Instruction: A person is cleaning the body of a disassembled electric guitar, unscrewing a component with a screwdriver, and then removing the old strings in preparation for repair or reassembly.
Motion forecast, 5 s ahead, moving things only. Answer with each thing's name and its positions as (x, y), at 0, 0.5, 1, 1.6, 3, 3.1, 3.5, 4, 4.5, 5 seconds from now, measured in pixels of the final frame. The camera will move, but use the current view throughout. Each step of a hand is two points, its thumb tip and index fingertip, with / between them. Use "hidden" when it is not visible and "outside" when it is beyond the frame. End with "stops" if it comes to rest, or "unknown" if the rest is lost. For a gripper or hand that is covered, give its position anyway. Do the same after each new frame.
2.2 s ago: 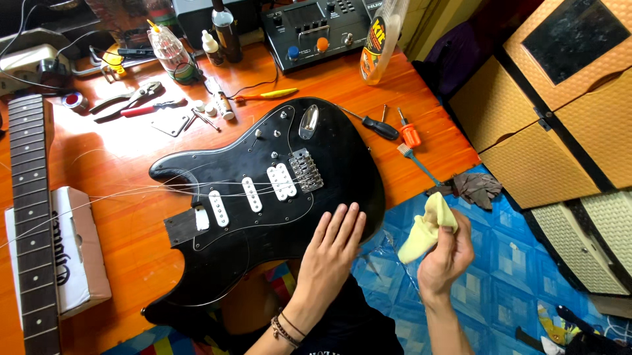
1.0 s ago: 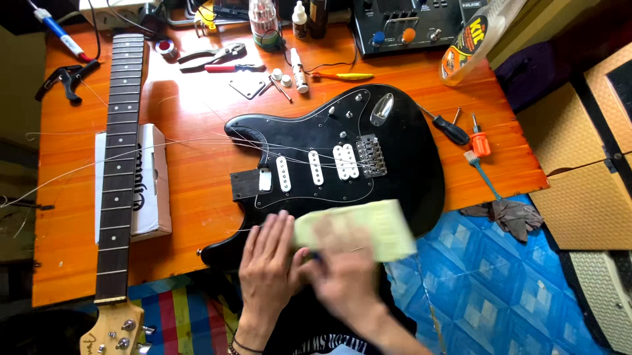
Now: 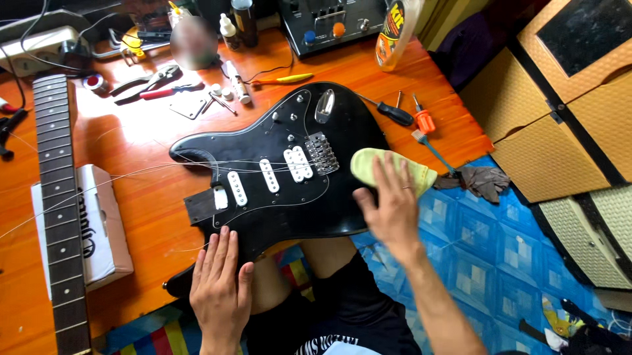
pale yellow cloth: (393, 171) (375, 132) (362, 126) (352, 118) (284, 223) (299, 226) (312, 223) (308, 242) (308, 222) (299, 217)
left hand: (250, 263)/(234, 232) (250, 258)/(234, 232) (252, 252)/(234, 230) (250, 254)/(232, 232) (247, 268)/(243, 254) (250, 262)/(242, 254) (251, 261)/(243, 253) (264, 268)/(253, 245) (280, 240)/(284, 233) (276, 233)/(283, 237)
right hand: (356, 190)/(376, 156) (352, 134)/(352, 113) (339, 136)/(338, 115) (334, 125)/(327, 105) (235, 279)/(237, 227) (259, 274)/(266, 221) (270, 260)/(273, 216) (331, 216)/(310, 212) (318, 222)/(314, 213) (314, 233)/(303, 197)

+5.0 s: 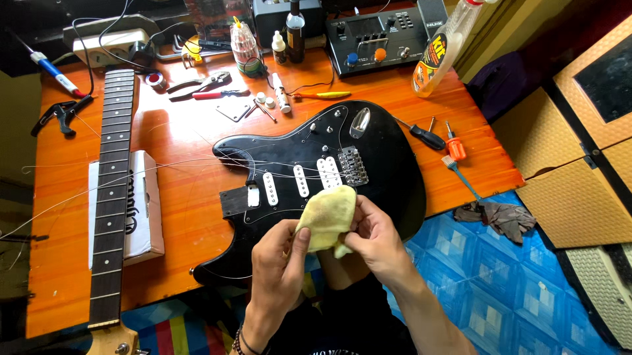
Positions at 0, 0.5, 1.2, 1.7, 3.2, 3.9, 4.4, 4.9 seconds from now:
pale yellow cloth: (328, 220) (328, 229) (354, 250) (400, 209) (376, 213) (402, 194) (373, 212) (398, 187)
left hand: (306, 230)/(311, 236) (309, 228)/(309, 238) (337, 232)/(334, 231) (393, 238)/(387, 214) (338, 226)/(338, 208) (337, 228)/(338, 209) (337, 228)/(338, 208) (323, 222)/(334, 206)
right hand: (339, 238)/(332, 202) (349, 228)/(346, 184) (367, 237)/(357, 213) (402, 194)/(415, 171) (381, 203)/(379, 194) (386, 202)/(378, 178) (356, 234)/(361, 202) (376, 208)/(396, 179)

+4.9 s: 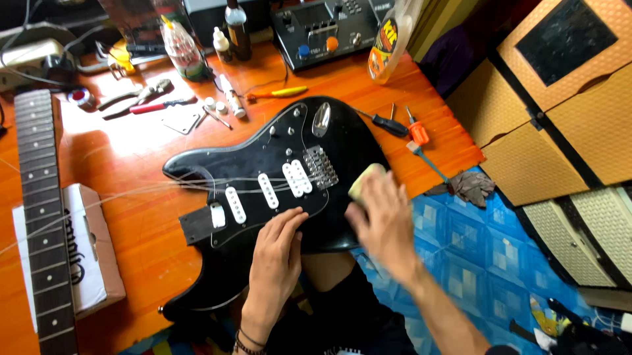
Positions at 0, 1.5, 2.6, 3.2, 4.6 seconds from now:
pale yellow cloth: (367, 182) (316, 205) (254, 226) (227, 220) hidden
left hand: (297, 233)/(306, 214) (226, 254)/(223, 233) (221, 253)/(211, 233) stops
right hand: (349, 208)/(365, 175) (309, 213)/(310, 196) (254, 243)/(248, 215) (224, 227)/(220, 213) (215, 194)/(213, 189)

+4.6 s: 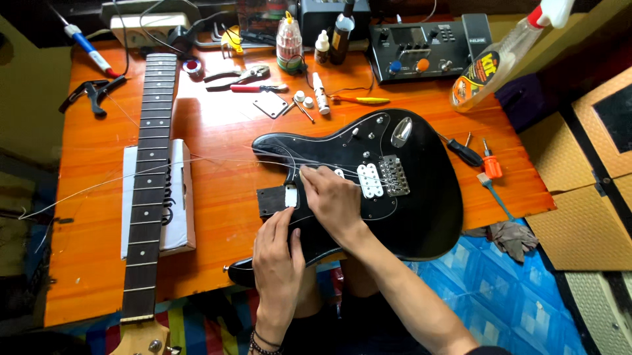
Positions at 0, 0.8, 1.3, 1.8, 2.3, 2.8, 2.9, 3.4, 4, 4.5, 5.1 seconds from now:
pale yellow cloth: hidden (306, 174) (309, 181) (296, 156) (315, 216) (360, 217) (383, 212) (418, 129) (413, 125) (407, 120) (384, 121)
left hand: (294, 231)/(291, 209) (294, 231)/(291, 209) (294, 232)/(290, 209) (293, 232)/(290, 209) (291, 234)/(291, 210) (303, 233)/(303, 215) (304, 237)/(309, 225) (318, 240)/(326, 230) (318, 239)/(322, 229) stops
right hand: (303, 175)/(301, 171) (304, 184)/(305, 169) (300, 197)/(299, 180) (288, 169)/(287, 155) (312, 233)/(308, 216) (353, 240)/(352, 216) (374, 237)/(374, 217) (424, 137)/(417, 125) (420, 132)/(414, 120) (410, 127)/(404, 113) (387, 122)/(391, 121)

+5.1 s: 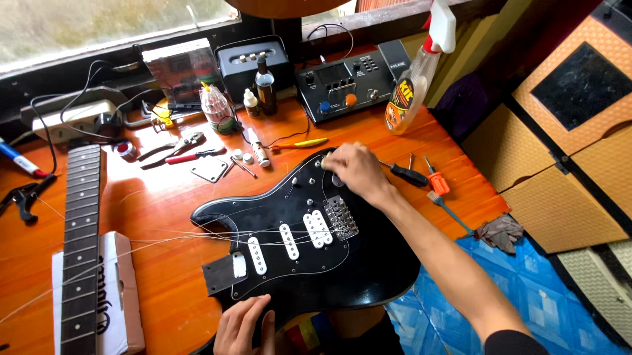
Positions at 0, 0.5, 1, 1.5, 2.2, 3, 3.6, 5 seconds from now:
pale yellow cloth: (327, 161) (321, 162) (345, 189) (357, 193) stops
black-handled screwdriver: (404, 174) (404, 174) (404, 174) (404, 174) (408, 163) (324, 134) (323, 135) (326, 130)
left hand: (268, 308)/(268, 296) (271, 313)/(270, 298) (273, 312)/(274, 297) (271, 314)/(277, 304) (324, 189)/(334, 172) (315, 181)/(313, 161) (315, 179)/(309, 171) (313, 179)/(312, 172)
right hand: (323, 166)/(329, 164) (321, 167)/(323, 165) (344, 192)/(344, 189) (436, 161)/(433, 155) (417, 174)/(419, 165) (318, 118)/(329, 125) (321, 127)/(328, 128) (327, 132)/(326, 128)

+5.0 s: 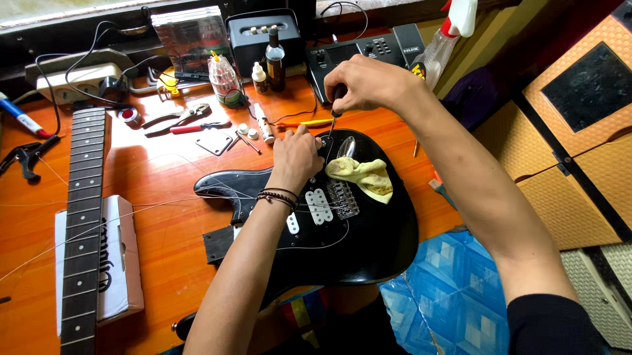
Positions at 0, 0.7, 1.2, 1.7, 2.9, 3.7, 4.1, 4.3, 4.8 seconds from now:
black-handled screwdriver: (337, 108) (334, 114) (335, 112) (338, 112) (336, 112) (402, 108) (396, 125) (399, 134) (398, 140)
left hand: (319, 159)/(318, 151) (317, 159)/(316, 152) (319, 158)/(318, 148) (317, 159)/(317, 151) (322, 160)/(319, 149) (274, 142)/(285, 126) (289, 143)/(288, 133) (302, 151)/(302, 142) (299, 152)/(295, 144)
right hand: (337, 110)/(337, 105) (330, 112)/(347, 104) (319, 107)/(343, 87) (337, 111)/(344, 84) (333, 114)/(343, 91) (398, 107)/(404, 108) (392, 130)/(395, 122) (398, 139)/(400, 129) (395, 145)/(397, 136)

